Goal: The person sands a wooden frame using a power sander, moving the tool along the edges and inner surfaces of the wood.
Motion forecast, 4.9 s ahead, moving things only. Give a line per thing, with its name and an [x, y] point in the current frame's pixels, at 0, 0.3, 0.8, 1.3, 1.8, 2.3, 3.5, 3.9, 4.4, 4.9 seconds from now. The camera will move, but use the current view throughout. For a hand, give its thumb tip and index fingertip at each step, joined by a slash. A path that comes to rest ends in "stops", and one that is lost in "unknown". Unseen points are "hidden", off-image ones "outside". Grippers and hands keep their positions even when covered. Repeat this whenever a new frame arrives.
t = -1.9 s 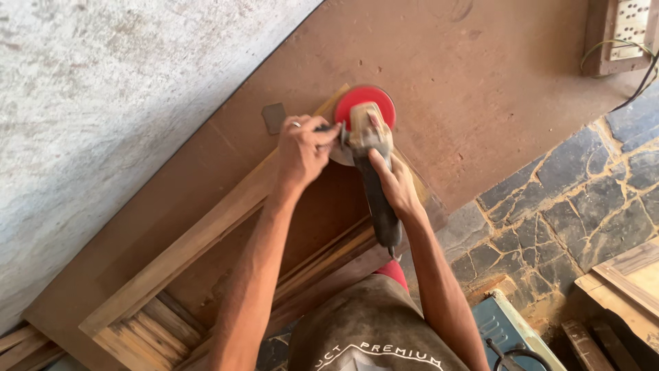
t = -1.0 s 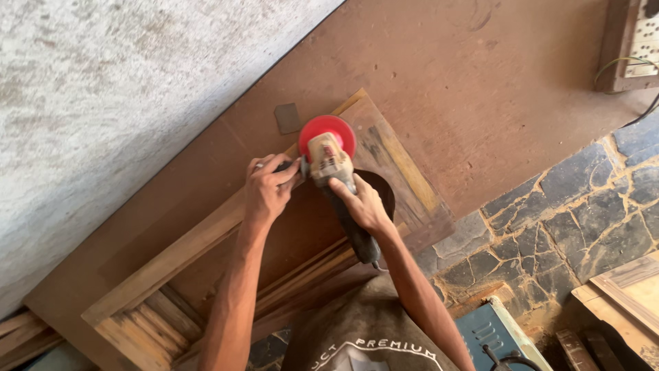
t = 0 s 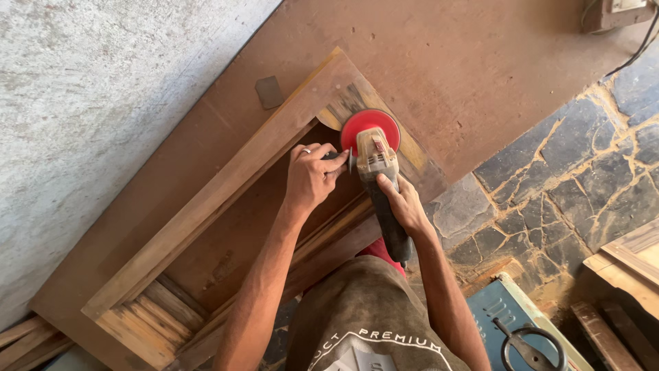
angle grinder with red sanding disc: [379, 173] [399, 191] [410, 221] [385, 190] [375, 182] [441, 226] [405, 185] [386, 175] [381, 242] [368, 255]
left hand: [342, 166]/[349, 153] [364, 182]/[373, 171] [380, 210]/[388, 204] [351, 173]/[351, 175] [335, 168]/[340, 161] [419, 210]/[427, 205] [365, 182]/[371, 167] [346, 187]/[342, 170] [345, 255]/[344, 239] [337, 278]/[330, 269]
right hand: [381, 176]/[379, 177] [401, 195]/[396, 194] [411, 227]/[400, 225] [383, 195]/[376, 189] [375, 185]/[373, 180] [436, 231]/[424, 226] [408, 189]/[399, 190] [389, 179]/[398, 177] [388, 250]/[389, 236] [364, 263]/[381, 243]

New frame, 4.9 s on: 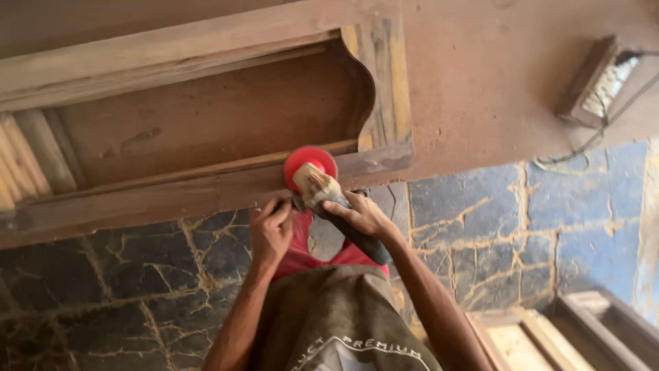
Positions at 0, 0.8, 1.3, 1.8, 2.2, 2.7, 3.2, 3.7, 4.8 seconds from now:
angle grinder with red sanding disc: [329, 200] [405, 176] [427, 184] [429, 201] [393, 198] [398, 186] [371, 183] [383, 172] [396, 169]
left hand: [293, 210]/[291, 198] [371, 178]/[375, 163] [388, 182]/[397, 165] [392, 198]/[398, 180] [359, 204]/[360, 188] [367, 203]/[365, 188] [334, 182]/[340, 167] [345, 167]/[360, 144] [359, 161]/[372, 141]
right hand: [326, 204]/[338, 199] [409, 181]/[399, 186] [433, 187]/[421, 197] [433, 199]/[422, 207] [397, 201]/[395, 197] [407, 191]/[404, 189] [378, 188]/[363, 192] [391, 180]/[370, 190] [403, 176]/[380, 187]

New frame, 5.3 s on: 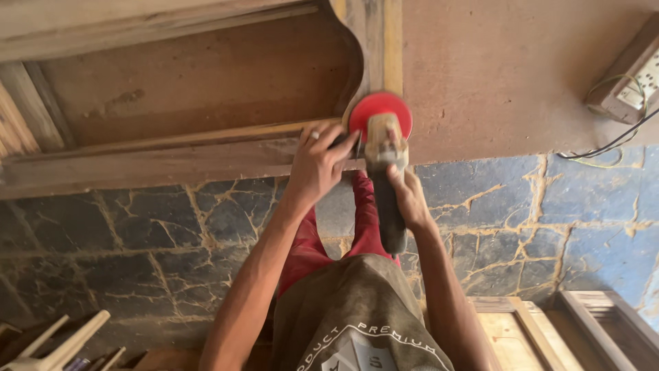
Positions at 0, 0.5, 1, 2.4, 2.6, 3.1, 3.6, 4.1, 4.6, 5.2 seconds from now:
angle grinder with red sanding disc: [386, 160] [370, 130] [374, 187] [393, 120] [385, 151] [401, 182] [300, 188] [299, 187] [352, 179] [372, 181]
left hand: [344, 154]/[356, 133] [327, 124]/[335, 102] [331, 202]/[334, 182] [350, 135]/[345, 115] [343, 166]/[338, 147] [350, 188]/[357, 165] [254, 181]/[262, 166] [261, 203]/[261, 189] [313, 196]/[312, 182] [328, 177]/[338, 163]
right hand: [392, 166]/[378, 170] [377, 129]/[362, 145] [378, 195]/[379, 190] [405, 124]/[402, 133] [393, 160]/[396, 159] [418, 187]/[400, 193] [316, 192]/[306, 199] [302, 196]/[314, 184] [359, 185]/[370, 175] [393, 189]/[374, 194]

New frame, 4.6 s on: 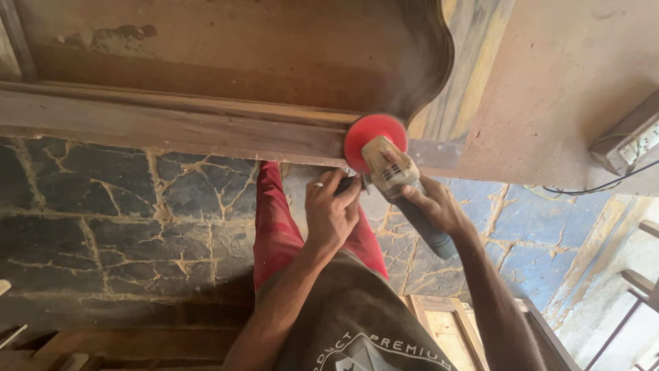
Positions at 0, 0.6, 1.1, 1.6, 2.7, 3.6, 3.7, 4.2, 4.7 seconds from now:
angle grinder with red sanding disc: [398, 180] [417, 185] [334, 173] [246, 170] [200, 161] outside [13, 147] [148, 147] [33, 133]
left hand: [358, 192]/[360, 176] [382, 175]/[398, 162] [290, 158]/[308, 145] [194, 161]/[205, 148] [143, 153]/[148, 143] outside outside [93, 166]/[92, 142] outside
right hand: [406, 187]/[403, 178] [430, 196]/[400, 197] [344, 182]/[319, 184] [251, 176]/[248, 169] [220, 166]/[218, 174] outside/[48, 146] [9, 153]/[58, 145] [172, 155]/[190, 169] [34, 136]/[78, 142]

